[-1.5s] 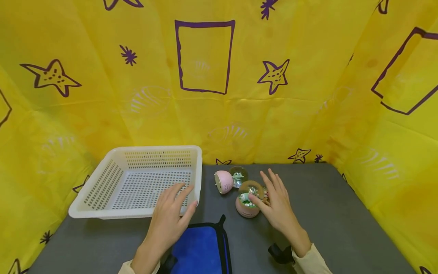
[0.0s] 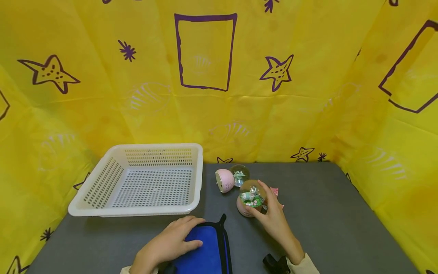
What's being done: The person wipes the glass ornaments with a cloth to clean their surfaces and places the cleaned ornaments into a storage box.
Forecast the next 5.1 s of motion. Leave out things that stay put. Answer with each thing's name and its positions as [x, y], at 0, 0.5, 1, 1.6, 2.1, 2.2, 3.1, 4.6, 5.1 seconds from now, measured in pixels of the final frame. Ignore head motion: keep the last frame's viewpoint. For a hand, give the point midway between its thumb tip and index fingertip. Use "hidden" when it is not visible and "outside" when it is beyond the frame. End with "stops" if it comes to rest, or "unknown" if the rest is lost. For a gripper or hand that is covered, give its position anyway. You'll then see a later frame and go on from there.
blue cloth with black trim: [201, 251] [201, 253] [201, 252] [201, 252] [203, 251] [204, 250] [203, 218] [202, 219] [214, 227]
large snow globe with pink base: [250, 199] [250, 199] [251, 202] [251, 205] [251, 206] [250, 207] [255, 203] [239, 220] [236, 223]
left hand: [201, 235] [192, 243] [192, 244] [198, 251] [198, 250] [198, 247] [190, 214] [201, 216] [208, 218]
right hand: [251, 196] [251, 196] [251, 199] [251, 202] [250, 205] [248, 205] [252, 200] [233, 217] [230, 222]

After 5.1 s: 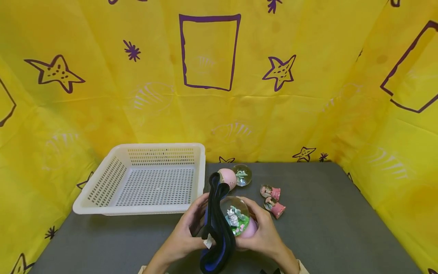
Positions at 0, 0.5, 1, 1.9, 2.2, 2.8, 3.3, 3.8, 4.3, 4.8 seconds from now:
blue cloth with black trim: [216, 225] [213, 228] [208, 229] [209, 226] [206, 228] [206, 229] [209, 228] [209, 225] [205, 229] [204, 230]
large snow globe with pink base: [238, 221] [234, 227] [235, 230] [230, 224] [231, 225] [230, 226] [234, 224] [232, 226] [233, 231] [233, 233]
left hand: [210, 215] [214, 222] [211, 220] [217, 224] [215, 225] [213, 218] [216, 223] [217, 224] [214, 220] [213, 222]
right hand: [232, 220] [225, 224] [230, 230] [222, 222] [227, 223] [227, 225] [227, 222] [226, 220] [229, 226] [228, 229]

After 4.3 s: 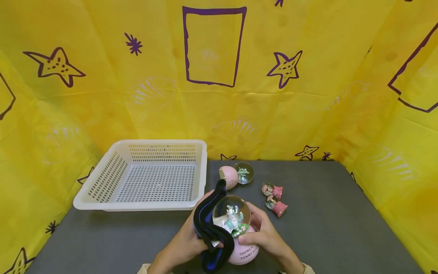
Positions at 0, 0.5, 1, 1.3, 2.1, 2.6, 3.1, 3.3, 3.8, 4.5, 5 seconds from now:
large snow globe with pink base: [235, 229] [235, 231] [235, 233] [235, 231] [231, 230] [233, 232] [232, 237] [231, 240] [232, 231] [233, 228] [235, 228]
right hand: [231, 225] [230, 228] [228, 229] [226, 230] [226, 226] [226, 228] [225, 233] [224, 236] [222, 228] [225, 226] [228, 227]

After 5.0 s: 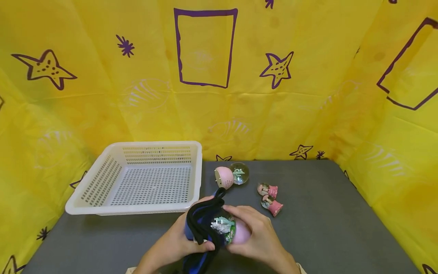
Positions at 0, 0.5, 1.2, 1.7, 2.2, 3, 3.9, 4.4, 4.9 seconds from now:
blue cloth with black trim: [201, 230] [204, 224] [202, 229] [203, 230] [200, 231] [200, 228] [195, 238] [194, 234] [197, 231]
large snow globe with pink base: [230, 229] [229, 228] [228, 226] [230, 230] [228, 232] [232, 225] [227, 244] [229, 243] [227, 239]
left hand: [210, 222] [218, 226] [212, 221] [219, 235] [217, 237] [209, 222] [208, 228] [206, 230] [212, 233]
right hand: [223, 228] [221, 227] [217, 230] [222, 231] [220, 234] [224, 225] [224, 245] [222, 242] [218, 239]

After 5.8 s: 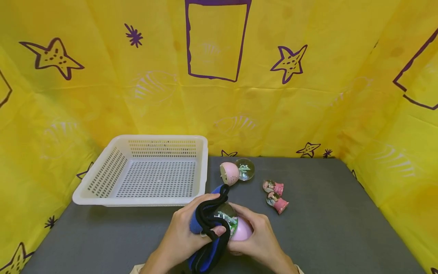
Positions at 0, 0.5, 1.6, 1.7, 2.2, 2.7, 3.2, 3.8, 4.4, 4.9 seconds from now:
blue cloth with black trim: [208, 225] [205, 226] [206, 224] [204, 221] [202, 221] [203, 223] [200, 222] [205, 221] [198, 225] [200, 220]
large snow globe with pink base: [233, 226] [232, 227] [234, 217] [233, 215] [233, 217] [231, 219] [231, 216] [233, 218] [231, 224] [232, 214]
right hand: [225, 226] [226, 226] [232, 216] [231, 215] [232, 216] [233, 221] [234, 214] [235, 217] [232, 231] [235, 211]

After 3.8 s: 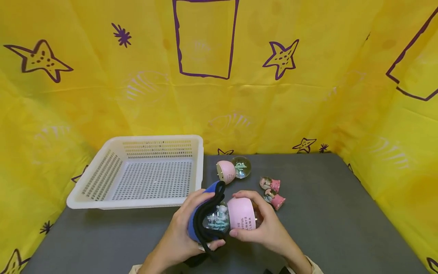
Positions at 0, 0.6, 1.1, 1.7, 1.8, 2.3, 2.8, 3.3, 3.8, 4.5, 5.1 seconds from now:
blue cloth with black trim: [200, 221] [193, 225] [195, 220] [203, 225] [202, 225] [197, 231] [194, 227] [194, 225] [202, 224] [196, 229] [200, 223]
large snow globe with pink base: [229, 217] [226, 224] [228, 213] [232, 220] [232, 221] [230, 234] [229, 230] [234, 220] [231, 222] [228, 228] [234, 214]
left hand: [216, 219] [208, 213] [209, 214] [220, 227] [220, 226] [213, 227] [207, 221] [213, 227] [220, 229] [208, 219] [214, 217]
right hand: [231, 216] [228, 230] [231, 210] [232, 217] [231, 219] [227, 243] [230, 238] [235, 219] [231, 220] [228, 230] [239, 210]

